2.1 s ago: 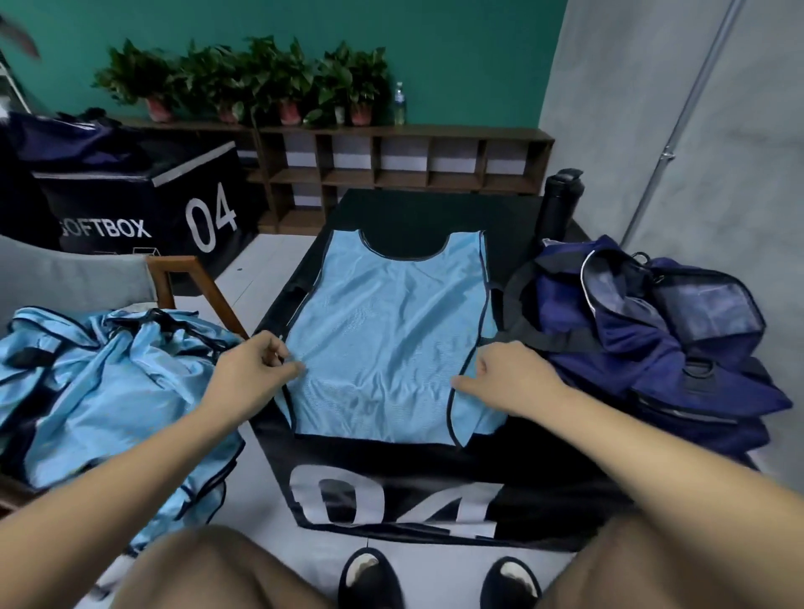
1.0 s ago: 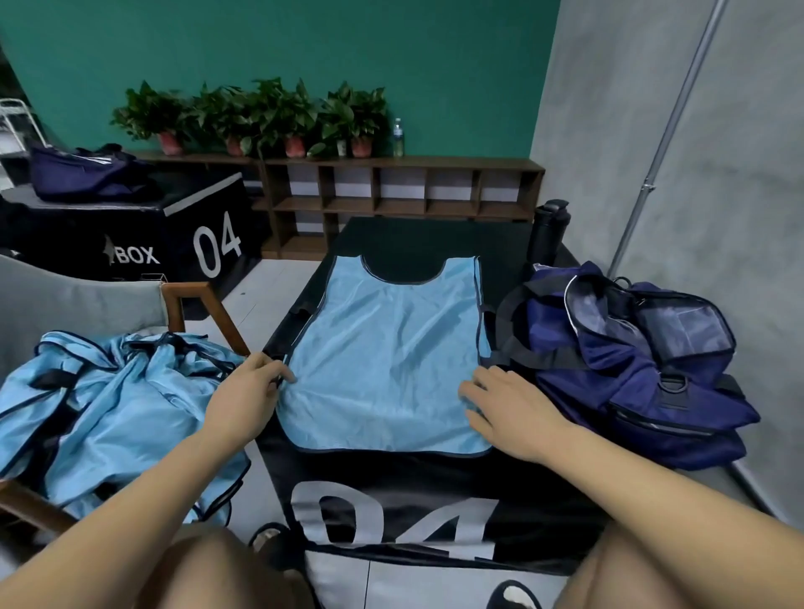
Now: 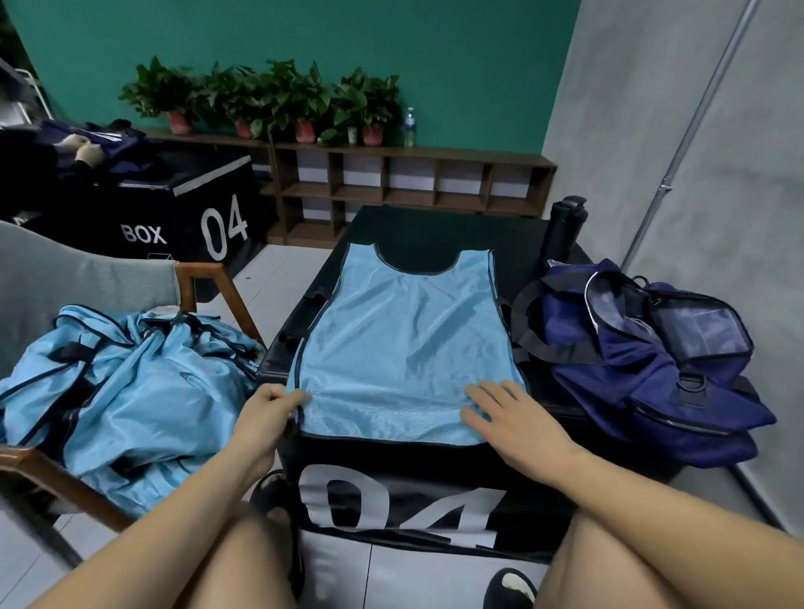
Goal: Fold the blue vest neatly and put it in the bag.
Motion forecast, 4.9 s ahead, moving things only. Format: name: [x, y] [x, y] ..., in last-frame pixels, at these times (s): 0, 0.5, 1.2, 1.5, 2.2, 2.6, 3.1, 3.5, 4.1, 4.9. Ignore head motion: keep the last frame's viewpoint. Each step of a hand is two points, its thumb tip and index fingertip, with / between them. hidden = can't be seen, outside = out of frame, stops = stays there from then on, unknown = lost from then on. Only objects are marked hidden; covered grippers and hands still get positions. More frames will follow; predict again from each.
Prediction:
light blue vest with black trim: [404, 348] [406, 341] [419, 322] [425, 335] [427, 369] [423, 339] [421, 347] [423, 352] [425, 387] [411, 220]
left hand: [312, 395]/[289, 402] [280, 380]/[307, 379] [303, 353]/[308, 350] [310, 321]/[323, 337] [317, 309]/[328, 325] [340, 258]/[340, 275] [352, 280]/[348, 285] [349, 289]/[344, 291] [340, 307]/[333, 295] [302, 138]/[305, 138]
right hand: [513, 437]/[480, 412] [517, 409]/[501, 389] [539, 357]/[529, 350] [546, 338]/[559, 350] [553, 319]/[566, 334] [528, 273]/[527, 281] [507, 291]/[503, 296] [508, 297]/[505, 298] [520, 321]/[524, 311] [543, 177]/[541, 162]

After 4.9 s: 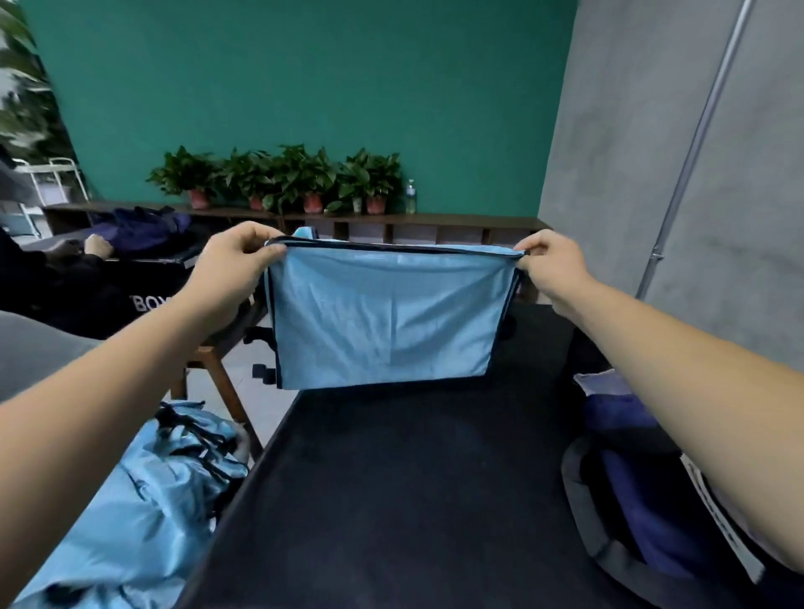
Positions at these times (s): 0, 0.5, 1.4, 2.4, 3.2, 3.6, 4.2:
light blue vest with black trim: [389, 314] [406, 457] [390, 506] [397, 506] [383, 542] [386, 568] [426, 604]
left hand: [282, 244]/[285, 244] [312, 516]/[316, 512] outside [273, 508]/[284, 499] [251, 584]/[255, 569] outside outside
right hand: [520, 267]/[517, 255] [554, 435]/[541, 449] [493, 443]/[497, 442] [478, 478]/[471, 463] outside outside outside

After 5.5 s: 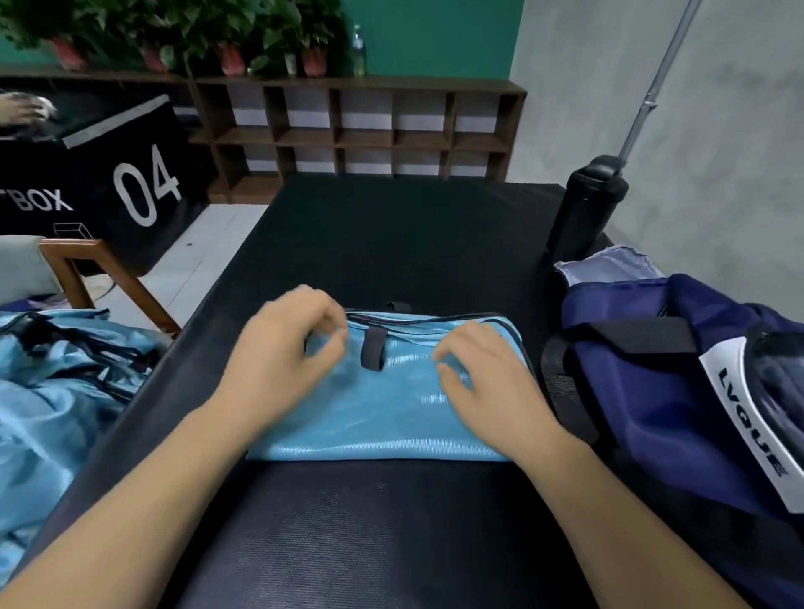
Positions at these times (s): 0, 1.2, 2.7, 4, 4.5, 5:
light blue vest with black trim: [392, 392] [392, 380] [312, 361] [373, 406] [368, 404] [373, 395]
left hand: [336, 335]/[339, 334] [407, 483]/[427, 446] [330, 456]/[328, 437] [302, 365]/[290, 389] [305, 374]/[284, 381] [338, 410]/[352, 374]
right hand: [446, 367]/[440, 363] [465, 361]/[467, 321] [358, 484]/[363, 433] [421, 368]/[437, 316] [438, 358]/[434, 335] [362, 465]/[361, 447]

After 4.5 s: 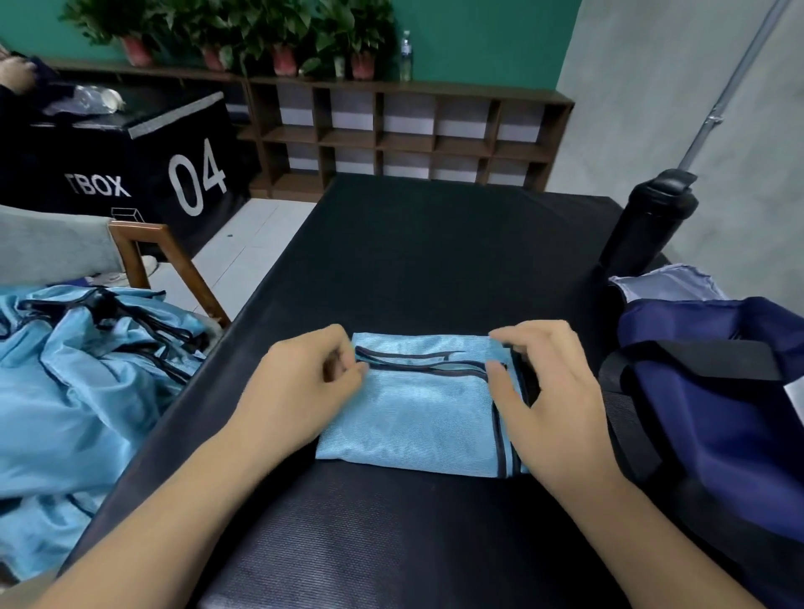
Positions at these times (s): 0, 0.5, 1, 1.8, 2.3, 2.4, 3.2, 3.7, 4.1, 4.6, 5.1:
light blue vest with black trim: [425, 404] [428, 395] [420, 376] [420, 368] [434, 386] [434, 394] [422, 409] [432, 424] [495, 370] outside outside
navy duffel bag: [726, 414] [726, 414] [726, 414] [726, 414] [726, 414] [726, 414] [726, 414] [726, 414] [726, 414] [726, 414] outside
left hand: [361, 369]/[342, 373] [391, 407]/[406, 373] [383, 413]/[367, 413] [385, 417]/[385, 416] [407, 408]/[399, 372] [396, 386]/[380, 394] [378, 360]/[354, 378] [372, 370]/[354, 388] [400, 339]/[402, 365] outside/[798, 328] [748, 355]/[761, 307]
right hand: [499, 364]/[497, 341] [418, 465]/[416, 447] [516, 413]/[465, 380] [464, 457]/[433, 406] [486, 361]/[492, 397] [485, 362]/[507, 397] [460, 375]/[448, 342] [422, 437]/[431, 401] [500, 387]/[490, 364] outside outside

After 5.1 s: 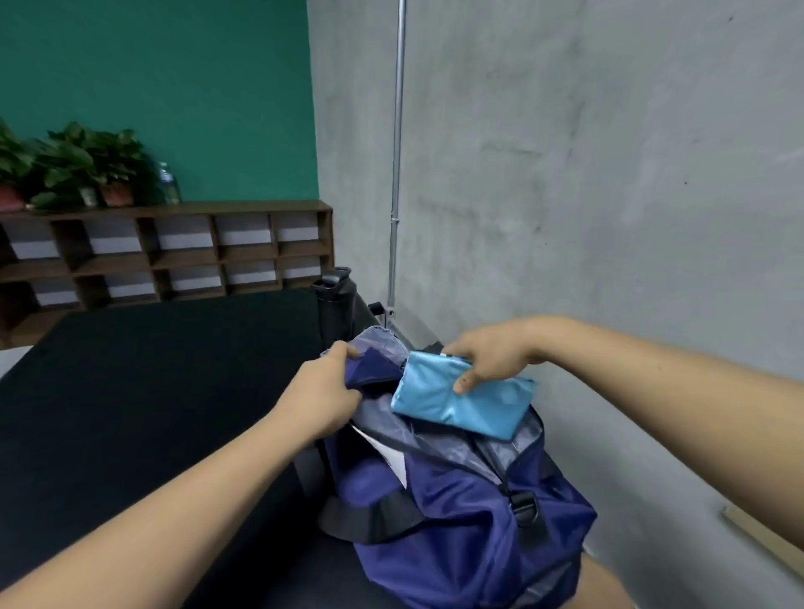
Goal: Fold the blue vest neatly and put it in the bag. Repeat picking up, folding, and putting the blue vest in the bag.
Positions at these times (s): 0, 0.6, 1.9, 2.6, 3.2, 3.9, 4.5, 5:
light blue vest with black trim: [461, 396] [378, 441] [400, 414] [396, 407] [367, 434] stops
navy duffel bag: [459, 483] [415, 494] [419, 480] [420, 480] [429, 462] [379, 424] stops
left hand: [351, 393]/[356, 358] [277, 421]/[279, 380] [384, 441]/[404, 382] [360, 439]/[391, 391] [191, 453]/[209, 429] outside outside outside
right hand: [456, 391]/[448, 382] [394, 392]/[393, 393] [421, 326]/[449, 335] [418, 340]/[437, 349] [256, 387]/[257, 384] outside outside outside

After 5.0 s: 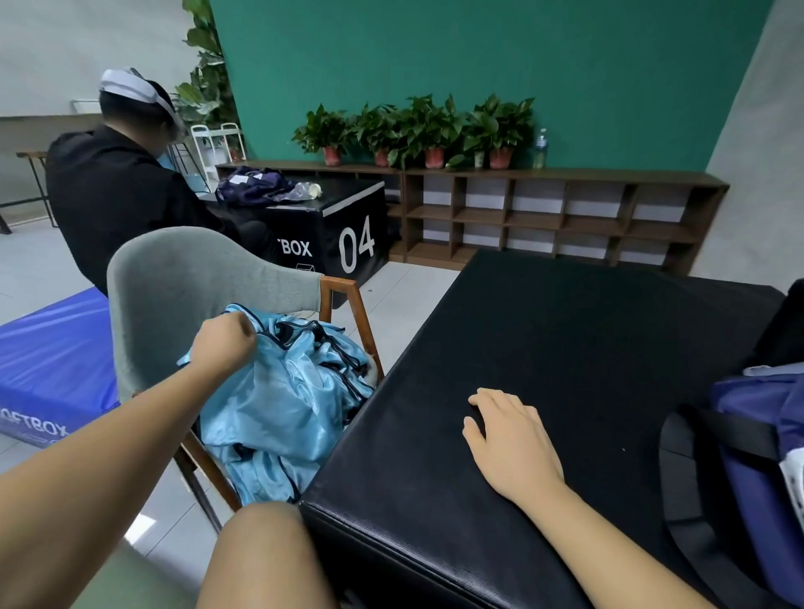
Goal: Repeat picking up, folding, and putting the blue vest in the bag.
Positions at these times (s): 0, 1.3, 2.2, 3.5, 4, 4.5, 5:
light blue vest with black trim: [270, 389] [215, 354] [594, 506] outside outside outside outside
left hand: [237, 339]/[243, 347] outside outside [631, 315]/[585, 334] [616, 210]/[623, 247] [582, 306]/[581, 313] [530, 588]/[469, 558]
right hand: [472, 418]/[472, 402] [370, 438]/[400, 343] [660, 245]/[736, 251] [783, 71]/[772, 96] [653, 269]/[647, 324] [681, 236]/[679, 251] [738, 200]/[737, 205]

